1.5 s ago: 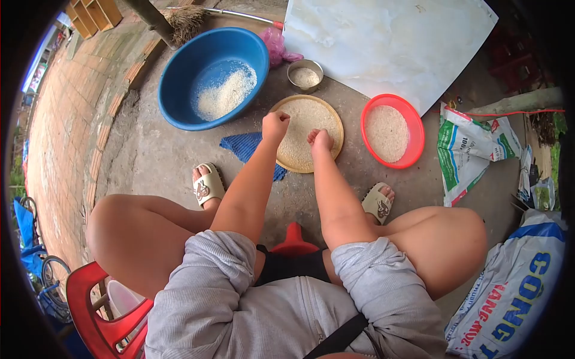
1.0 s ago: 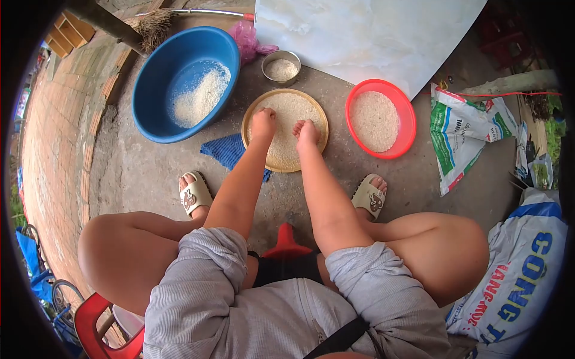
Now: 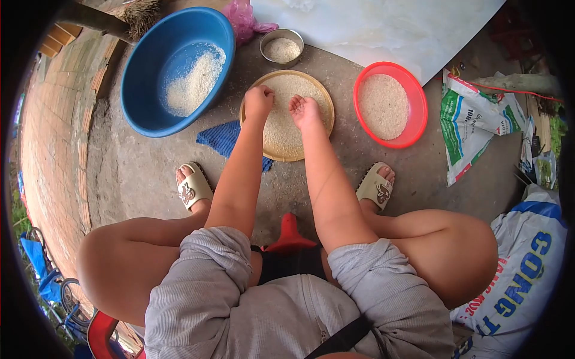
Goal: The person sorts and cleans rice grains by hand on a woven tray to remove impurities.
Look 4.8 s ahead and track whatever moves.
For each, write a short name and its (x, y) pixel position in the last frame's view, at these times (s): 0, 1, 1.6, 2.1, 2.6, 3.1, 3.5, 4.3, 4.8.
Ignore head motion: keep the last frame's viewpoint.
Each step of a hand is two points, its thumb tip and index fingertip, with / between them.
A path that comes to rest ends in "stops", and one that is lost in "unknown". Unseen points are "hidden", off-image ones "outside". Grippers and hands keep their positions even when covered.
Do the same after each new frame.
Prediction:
left hand: (273, 95)/(271, 90) (262, 72)/(261, 71) (267, 96)/(265, 92) (277, 107)/(276, 102) (277, 101)/(274, 97) (293, 116)/(292, 111) (286, 113)/(284, 109) (307, 130)/(307, 125) (326, 119)/(324, 112)
right hand: (303, 96)/(294, 96) (299, 87)/(290, 87) (306, 98)/(296, 95) (309, 102)/(299, 99) (317, 103)/(308, 104) (322, 111)/(312, 114) (330, 111)/(323, 112) (350, 120)/(346, 122) (345, 121)/(341, 120)

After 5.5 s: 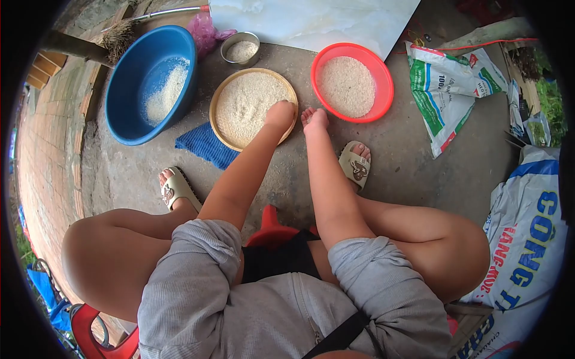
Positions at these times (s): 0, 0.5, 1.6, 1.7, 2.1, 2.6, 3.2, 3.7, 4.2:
left hand: (289, 113)/(289, 112) (295, 97)/(295, 93) (285, 89)/(283, 88) (288, 91)/(288, 87) (277, 85)/(274, 83) (289, 94)/(285, 89) (282, 98)/(283, 94) (278, 87)/(276, 82) (290, 112)/(291, 109)
right hand: (319, 109)/(310, 107) (303, 98)/(294, 100) (302, 101)/(292, 103) (300, 98)/(290, 97) (309, 101)/(306, 104) (308, 101)/(303, 107) (306, 100)/(300, 103) (306, 97)/(303, 97) (311, 110)/(309, 114)

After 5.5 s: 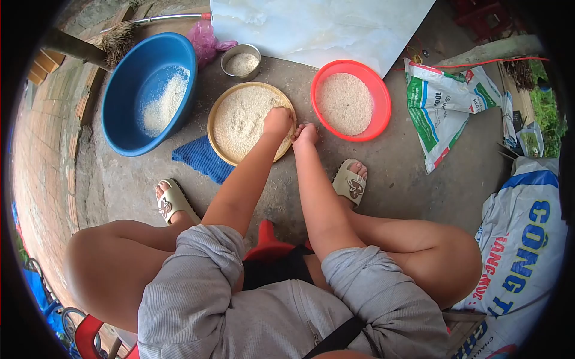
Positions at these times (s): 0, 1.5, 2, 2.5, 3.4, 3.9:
left hand: (288, 118)/(288, 116) (287, 117)/(285, 117) (288, 125)/(291, 115) (234, 119)/(230, 115) (212, 118)/(211, 115) (251, 132)/(251, 128)
right hand: (306, 125)/(303, 126) (298, 118)/(297, 124) (293, 112)/(288, 111) (264, 56)/(261, 61) (274, 68)/(267, 76) (292, 102)/(293, 108)

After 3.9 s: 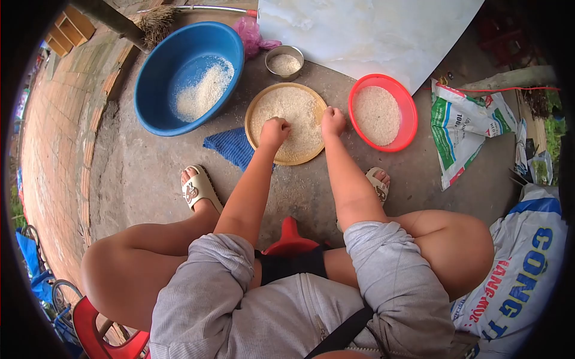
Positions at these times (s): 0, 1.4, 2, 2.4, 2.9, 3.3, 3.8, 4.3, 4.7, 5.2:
round woven tray of rice: (287, 124) (287, 124) (287, 124) (287, 124) (290, 124) (288, 130) (333, 50) (280, 65) (280, 66) (313, 76)
left hand: (289, 130)/(288, 126) (294, 113)/(292, 112) (286, 109)/(286, 110) (287, 63)/(286, 63) (255, 109)/(249, 108) (245, 120)/(246, 116) (255, 17)/(261, 15) (191, 44)/(199, 43) (199, 41)/(204, 39) (232, 43)/(230, 41)
right hand: (330, 107)/(329, 113) (306, 129)/(307, 128) (315, 95)/(316, 96) (294, 56)/(294, 55) (341, 110)/(337, 122) (330, 112)/(336, 116) (424, 42)/(427, 43) (378, 38)/(377, 38) (366, 44)/(364, 42) (378, 64)/(373, 62)

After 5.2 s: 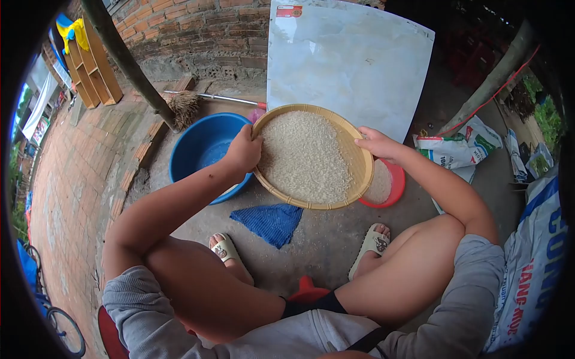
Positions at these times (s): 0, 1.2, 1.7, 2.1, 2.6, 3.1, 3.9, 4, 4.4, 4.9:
round woven tray of rice: (311, 156) (326, 161) (312, 155) (313, 160) (305, 164) (310, 167) (300, 165) (314, 165) (312, 164) (326, 162)
left hand: (259, 137)/(256, 135) (279, 143)/(275, 140) (265, 137)/(263, 133) (267, 141)/(265, 139) (262, 143)/(262, 142) (262, 150)/(262, 148) (253, 142)/(254, 140) (265, 144)/(263, 140) (264, 144)/(262, 142) (275, 139)/(270, 130)
right hand: (353, 139)/(350, 138) (361, 144)/(360, 142) (356, 141)/(355, 140) (357, 148)/(356, 146) (353, 150)/(351, 147) (356, 151)/(355, 148) (348, 151)/(349, 148) (357, 148)/(357, 146) (356, 147)/(356, 146) (365, 144)/(363, 143)

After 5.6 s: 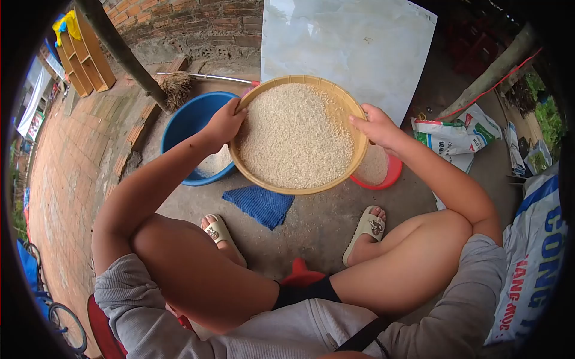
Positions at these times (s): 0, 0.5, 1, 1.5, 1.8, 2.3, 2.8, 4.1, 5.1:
round woven tray of rice: (298, 135) (311, 140) (311, 135) (289, 134) (306, 140) (290, 137) (281, 141) (291, 178) (290, 179)
left hand: (246, 109)/(246, 108) (261, 118)/(257, 117) (258, 114)/(255, 113) (241, 113)/(241, 111) (255, 120)/(252, 118) (240, 117)/(240, 116) (232, 120)/(233, 117) (259, 176)/(254, 174) (286, 162)/(285, 161)
right hand: (350, 116)/(349, 119) (355, 121)/(357, 124) (354, 116)/(355, 119) (339, 119)/(340, 120) (351, 124)/(350, 124) (339, 120)/(339, 121) (330, 121)/(328, 123) (321, 165)/(321, 157) (297, 164)/(297, 161)

